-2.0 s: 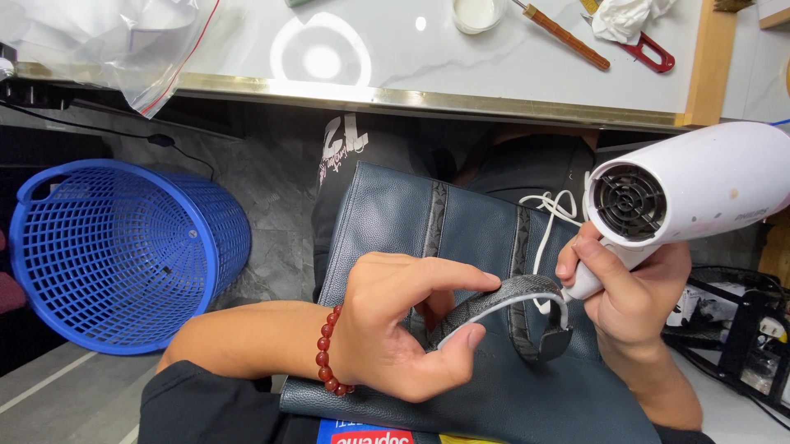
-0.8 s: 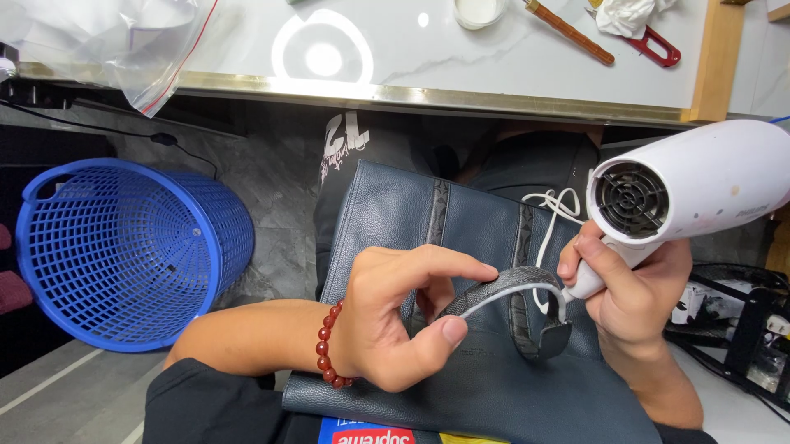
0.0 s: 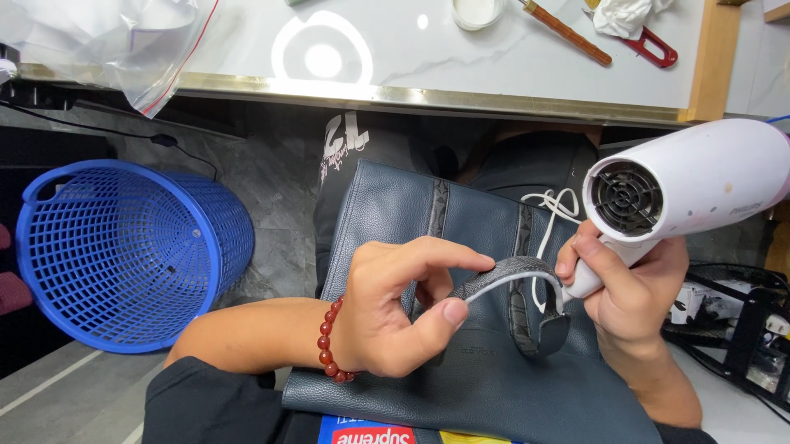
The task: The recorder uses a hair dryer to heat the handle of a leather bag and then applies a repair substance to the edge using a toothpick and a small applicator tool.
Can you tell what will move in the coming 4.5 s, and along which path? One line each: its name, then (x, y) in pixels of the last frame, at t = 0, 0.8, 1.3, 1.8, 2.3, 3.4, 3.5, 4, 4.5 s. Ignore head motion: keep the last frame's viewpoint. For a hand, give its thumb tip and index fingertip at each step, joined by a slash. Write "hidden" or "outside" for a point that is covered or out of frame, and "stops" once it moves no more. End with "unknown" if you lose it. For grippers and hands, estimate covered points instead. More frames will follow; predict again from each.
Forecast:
white hair dryer: (681, 186) (678, 188) (676, 187) (674, 188) (698, 187) outside outside (625, 230) (625, 230)
dark blue leather bag: (478, 312) (477, 312) (474, 312) (472, 313) (481, 313) (509, 279) (504, 279) (484, 275) (473, 248)
left hand: (458, 305)/(477, 263) (456, 291)/(476, 259) (452, 286)/(474, 258) (451, 283)/(473, 252) (455, 271)/(486, 243) (437, 282)/(478, 204) (433, 285)/(473, 204) (442, 291)/(485, 221) (388, 267)/(428, 206)
right hand: (587, 235)/(599, 223) (584, 237)/(601, 217) (585, 236)/(602, 216) (582, 239)/(600, 217) (615, 231)/(639, 210) outside outside (719, 26)/(722, 9) (670, 247)/(649, 227)

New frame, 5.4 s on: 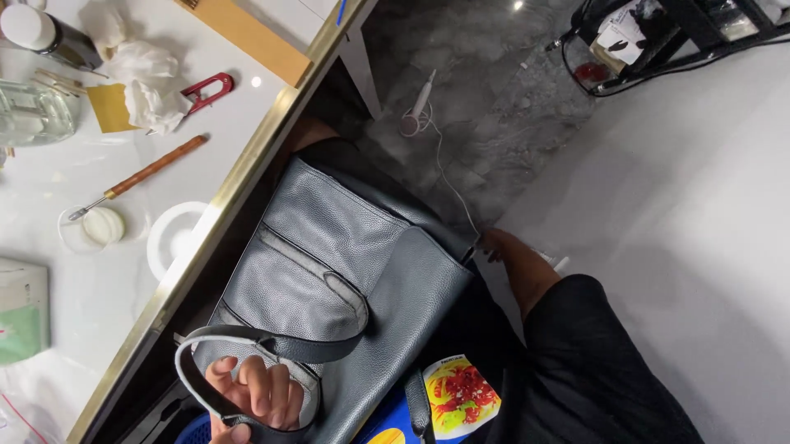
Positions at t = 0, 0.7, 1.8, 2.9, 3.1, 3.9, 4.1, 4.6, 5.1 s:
white hair dryer: (417, 115) (417, 115) hidden (339, 223) (323, 271) (422, 146) (427, 139) (529, 94) (445, 182)
dark blue leather bag: (333, 296) (330, 333) (307, 387) (302, 387) (305, 386) (290, 413) (295, 405) (287, 418) (282, 412)
left hand: (244, 428)/(229, 361) outside/(287, 380) (315, 402)/(339, 342) outside/(366, 374) outside/(376, 404) outside/(377, 443) outside/(384, 437) outside/(373, 431) (291, 441)/(285, 383)
right hand: (470, 243)/(479, 227) (464, 112)/(461, 126) (422, 296)/(411, 305) (401, 249)/(391, 243) (416, 189)/(390, 170) (495, 58)/(479, 54) (507, 53)/(502, 64) outside unknown

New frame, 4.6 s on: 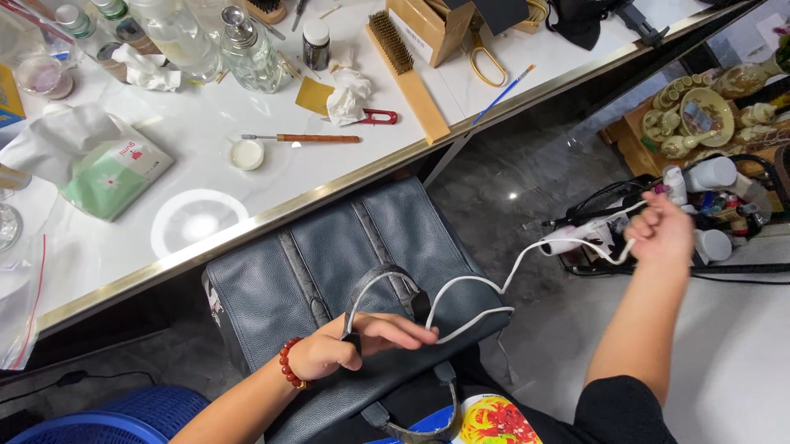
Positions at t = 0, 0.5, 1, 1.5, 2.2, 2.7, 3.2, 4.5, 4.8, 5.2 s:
white hair dryer: (573, 239) (510, 243) (388, 250) (398, 265) (623, 108) (623, 47) (605, 30) outside stops
dark blue leather bag: (352, 306) (350, 300) (339, 301) (345, 313) (352, 311) (359, 309) (357, 312) (392, 334) (366, 295) (348, 280)
left hand: (345, 372)/(413, 351) (331, 334)/(375, 274) (323, 340)/(365, 285) (323, 344)/(335, 332) (342, 313)/(345, 293) (344, 300)/(351, 293) (352, 297)/(355, 291) (339, 267)/(336, 268) (327, 255)/(327, 258) (319, 243)/(326, 242)

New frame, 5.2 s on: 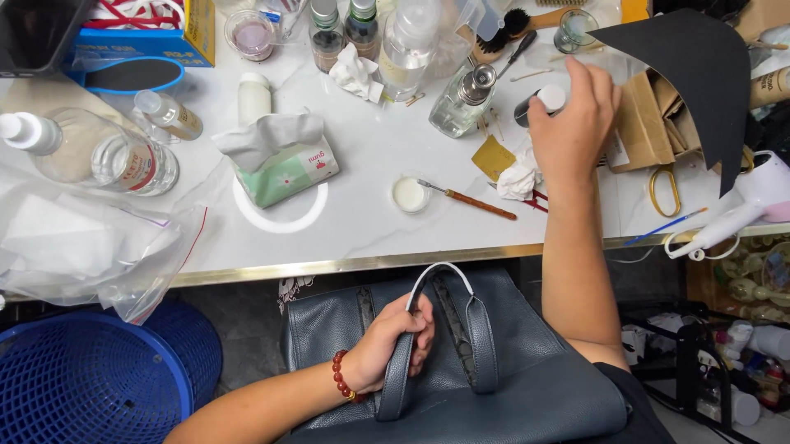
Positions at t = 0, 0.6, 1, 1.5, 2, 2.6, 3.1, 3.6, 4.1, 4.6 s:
clear plastic swab box: (473, 15) (465, 17) (473, 12) (484, 23) (490, 24) (495, 39) (502, 37) (503, 48) (503, 51) (499, 66)
left hand: (423, 318)/(426, 318) (418, 316)/(424, 315) (415, 318)/(420, 315) (408, 321)/(413, 314) (402, 322)/(406, 315) (402, 322)/(406, 314) (406, 317)/(409, 312) (407, 320)/(409, 312) (409, 337)/(411, 327) (407, 349)/(407, 337)
right hand: (539, 101)/(565, 65) (486, 53)/(480, 21) (474, 58)/(473, 53) (476, 45)/(485, 43) (484, 51)/(495, 49) (484, 58)/(495, 76) (502, 67)/(507, 66) (492, 70)/(506, 76) (498, 72)/(504, 70) (501, 88)/(514, 87)

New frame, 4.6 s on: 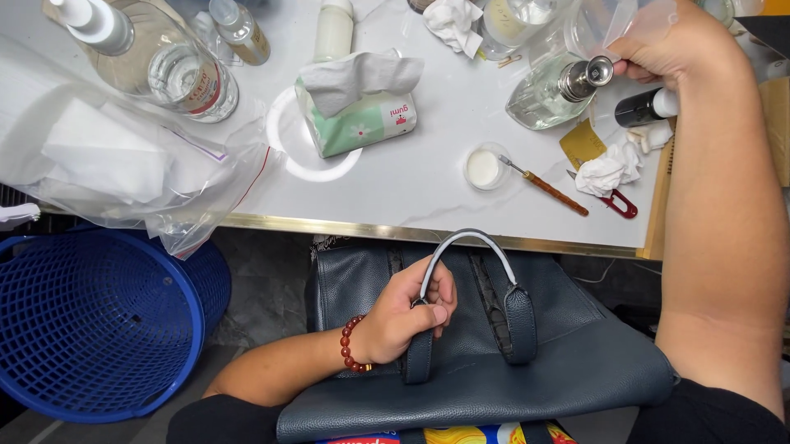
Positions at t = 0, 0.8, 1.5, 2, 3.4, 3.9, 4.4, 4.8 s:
dark blue leather bag: (475, 342) (469, 337) (470, 342) (471, 340) (462, 343) (462, 344) (450, 342) (426, 339)
clear plastic swab box: (611, 25) (626, 49) (628, 62) (620, 69) (647, 53) hidden hidden hidden
cotton swab: hidden hidden hidden (690, 49) hidden hidden hidden (481, 313)
left hand: (444, 311)/(445, 300) (448, 306)/(445, 300) (442, 305)/(439, 297) (446, 304)/(443, 297) (446, 309)/(444, 300) (445, 310)/(443, 301) (439, 322)/(437, 314) (447, 347)/(443, 338)
right hand: (599, 53)/(614, 55) (660, 64)/(649, 50) (686, 35)/(680, 57) (775, 63)/(754, 76) (713, 41)/(738, 22) unknown

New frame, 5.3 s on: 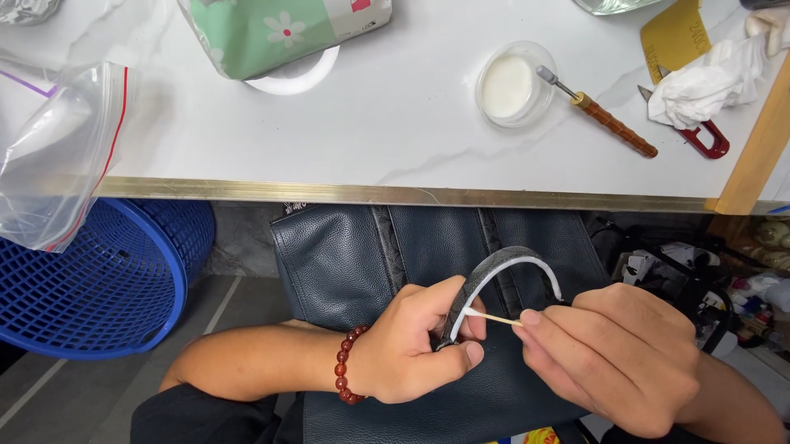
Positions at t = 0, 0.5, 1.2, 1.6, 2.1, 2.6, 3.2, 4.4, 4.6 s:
cotton swab: (495, 318) (497, 316) (500, 309) (489, 322) (487, 329) (501, 312) (485, 336) (514, 298) (506, 305)
right hand: (520, 330)/(530, 314) (523, 327)/(531, 311) (529, 324)/(538, 309) (519, 341)/(529, 321) (518, 340)/(526, 323) (535, 325)/(541, 308) (514, 345)/(524, 324) (541, 322)/(548, 300) (539, 325)/(546, 305)

